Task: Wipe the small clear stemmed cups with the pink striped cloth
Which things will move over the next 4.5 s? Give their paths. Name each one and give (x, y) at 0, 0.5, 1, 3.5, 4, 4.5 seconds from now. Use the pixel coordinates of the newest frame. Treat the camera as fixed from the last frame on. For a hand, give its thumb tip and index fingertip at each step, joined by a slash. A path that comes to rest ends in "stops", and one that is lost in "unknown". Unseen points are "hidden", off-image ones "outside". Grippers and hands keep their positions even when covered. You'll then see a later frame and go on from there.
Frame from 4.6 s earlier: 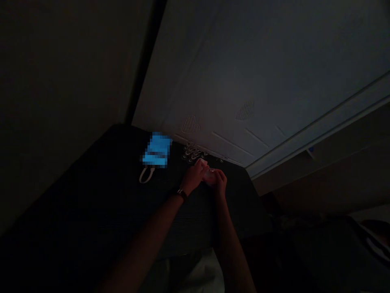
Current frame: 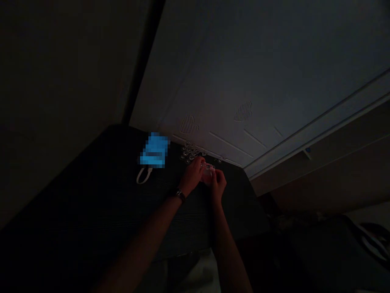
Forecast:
left hand: (208, 166)/(207, 161) (206, 166)/(204, 162) (206, 168)/(204, 164) (207, 174)/(205, 169) unknown

